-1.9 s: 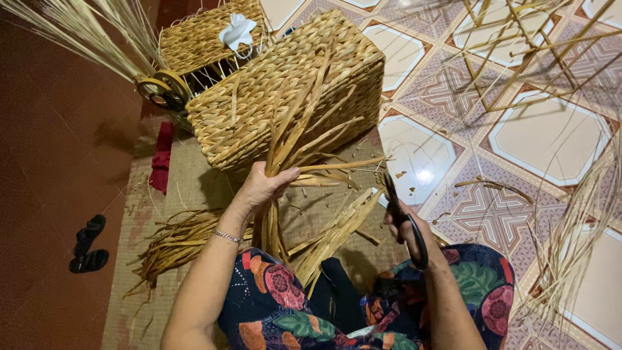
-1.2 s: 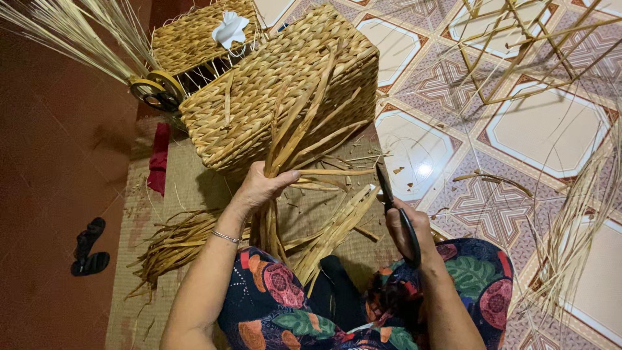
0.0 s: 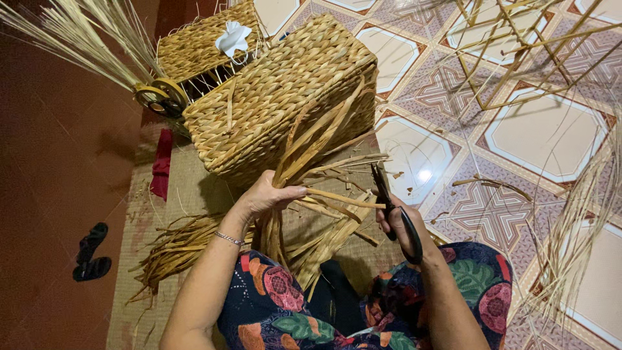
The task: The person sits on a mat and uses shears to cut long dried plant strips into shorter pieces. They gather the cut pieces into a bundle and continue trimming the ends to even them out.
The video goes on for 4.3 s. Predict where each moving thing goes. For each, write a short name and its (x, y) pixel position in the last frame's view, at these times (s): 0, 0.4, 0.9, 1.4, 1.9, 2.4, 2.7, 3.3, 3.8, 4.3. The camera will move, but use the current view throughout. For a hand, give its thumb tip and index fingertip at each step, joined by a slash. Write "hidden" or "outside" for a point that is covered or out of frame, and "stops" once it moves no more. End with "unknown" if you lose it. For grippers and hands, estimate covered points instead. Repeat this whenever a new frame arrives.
black shears: (393, 209) (389, 207) (397, 206) (395, 207) (408, 201) (412, 203) (417, 200) (418, 203) (400, 205) (411, 202)
bundle of tan dried strips: (278, 189) (279, 191) (278, 193) (283, 197) (283, 197) (283, 199) (285, 201) (283, 203) (285, 209) (284, 210)
left hand: (303, 192)/(302, 191) (304, 196)/(299, 197) (302, 202)/(299, 200) (301, 207)/(299, 205) (293, 184)/(288, 204) (295, 189)/(294, 209) (298, 195)/(292, 210) (292, 184)/(302, 203) (300, 194)/(301, 215) (297, 191)/(303, 202)
right hand: (392, 207)/(375, 187) (390, 202)/(372, 188) (402, 203)/(377, 186) (390, 206)/(378, 191) (404, 195)/(392, 177) (408, 203)/(399, 179) (410, 200)/(405, 177) (420, 206)/(400, 183) (390, 202)/(393, 181) (406, 196)/(394, 189)

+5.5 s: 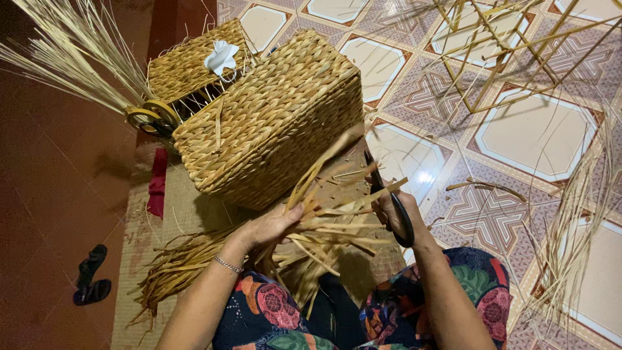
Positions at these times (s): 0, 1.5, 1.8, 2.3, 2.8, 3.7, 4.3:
black shears: (388, 198) (396, 211) (397, 209) (414, 203) (408, 208) (428, 199) (396, 219)
bundle of tan dried strips: (287, 223) (276, 229) (277, 228) (274, 229) (276, 229) (265, 204) (240, 200)
left hand: (301, 209)/(304, 210) (307, 225)/(322, 190) (304, 226)/(325, 195) (299, 222)/(314, 189) (296, 226)/(310, 201) (284, 192)/(282, 195) (258, 185)/(260, 174)
right hand: (384, 195)/(374, 187) (392, 202)/(376, 192) (394, 201)/(377, 194) (417, 194)/(393, 191) (418, 200)/(380, 195) (446, 186)/(408, 182) (402, 212)/(379, 224)

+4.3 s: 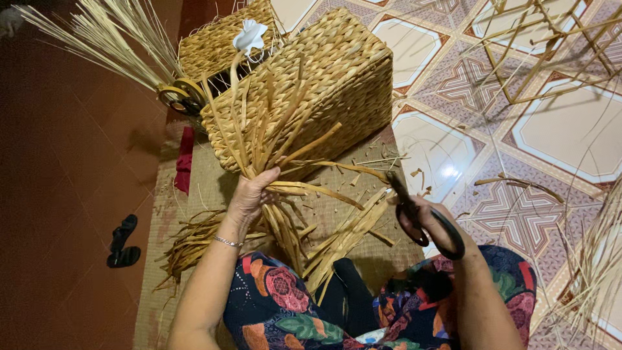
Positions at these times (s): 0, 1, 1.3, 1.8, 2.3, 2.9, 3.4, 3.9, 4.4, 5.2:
black shears: (418, 214) (401, 215) (389, 221) (406, 221) (372, 216) (373, 215) (360, 223) (399, 209) (366, 233) (386, 209)
bundle of tan dried strips: (259, 185) (254, 183) (259, 184) (270, 185) (283, 191) (280, 186) (282, 185) (269, 182) (253, 186) (150, 208)
left hand: (277, 171)/(279, 159) (265, 173)/(268, 160) (275, 172)/(280, 159) (290, 170)/(294, 172) (310, 177)/(309, 178) (305, 169)/(305, 173) (305, 166)/(306, 170) (290, 164)/(293, 161) (269, 168)/(277, 165) (147, 172)/(165, 166)
right hand: (426, 208)/(399, 217) (409, 209)/(382, 195) (387, 208)/(367, 215) (399, 203)/(389, 214) (362, 213)/(356, 194) (372, 207)/(356, 201) (349, 221)/(346, 202) (405, 194)/(387, 192) (358, 226)/(346, 230) (378, 195)/(373, 201)

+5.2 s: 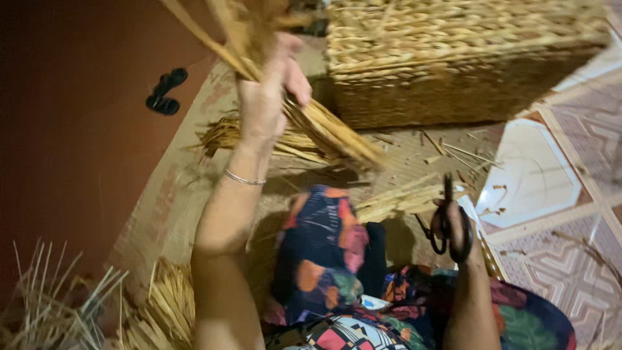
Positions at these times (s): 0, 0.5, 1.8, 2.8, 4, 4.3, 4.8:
black shears: (448, 220) (473, 229) (487, 232) (480, 218) (469, 215) (465, 225) (464, 237)
bundle of tan dried strips: (282, 97) (229, 127) (271, 136) stops
single thin dried strip: hidden hidden (271, 158) (283, 151) (275, 125) (275, 125) hidden
left hand: (284, 48)/(301, 52) (190, 103)/(199, 111) (317, 163)/(327, 152) (312, 173)/(312, 167) (330, 155)/(328, 159) (339, 188)/(339, 186) (414, 183)/(414, 183)
right hand: (454, 204)/(435, 203) (484, 207)/(465, 212) (480, 228)/(468, 228) (472, 231)/(460, 232) (456, 223)/(435, 229) (456, 225)/(451, 233) (473, 226)/(452, 230)

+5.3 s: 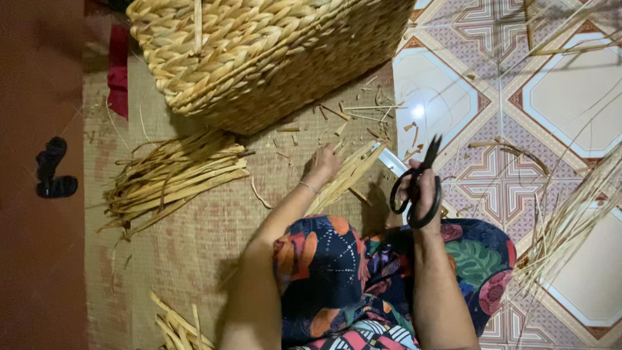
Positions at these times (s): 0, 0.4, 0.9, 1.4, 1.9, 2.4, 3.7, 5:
black shears: (418, 185) (403, 187) (411, 198) (410, 196) (429, 191) (396, 193) (392, 200) (419, 193)
bunch of long pale dried strips: (345, 177) (337, 183) (345, 187) (338, 189) (333, 188) (337, 186) (339, 188) (331, 189)
left hand: (336, 158)/(334, 146) (363, 146)/(364, 144) (387, 164)/(389, 166) (379, 163)/(382, 166) (346, 166)/(346, 141) (364, 159)/(360, 157) (371, 166)/(373, 158) (335, 183)/(334, 170)
right hand: (429, 170)/(412, 163) (404, 177)/(390, 169) (405, 193)/(401, 172) (412, 188)/(395, 183) (447, 177)/(418, 173) (393, 181)/(387, 176) (387, 188)/(381, 181) (434, 177)/(407, 176)

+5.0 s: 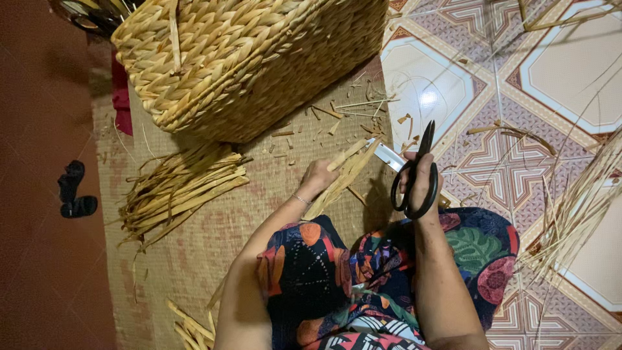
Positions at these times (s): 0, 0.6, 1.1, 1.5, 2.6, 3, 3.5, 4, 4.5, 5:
black shears: (418, 173) (391, 179) (385, 182) (386, 183) (399, 177) (386, 185) (382, 185) (380, 188) (378, 188) (382, 185)
left hand: (339, 172)/(338, 159) (350, 148)/(345, 141) (354, 151)/(350, 148) (354, 154)/(351, 153) (354, 147)/(347, 138) (362, 150)/(360, 149) (361, 154)/(357, 157) (357, 150)/(354, 153) (358, 153)/(354, 157) (361, 160)/(355, 164)
right hand: (430, 154)/(406, 156) (384, 167)/(380, 170) (376, 171)/(375, 157) (378, 172)/(374, 166) (396, 161)/(387, 163) (378, 176)/(379, 156) (374, 176)/(374, 163) (373, 179)/(372, 160) (370, 179)/(367, 170) (378, 176)/(373, 168)

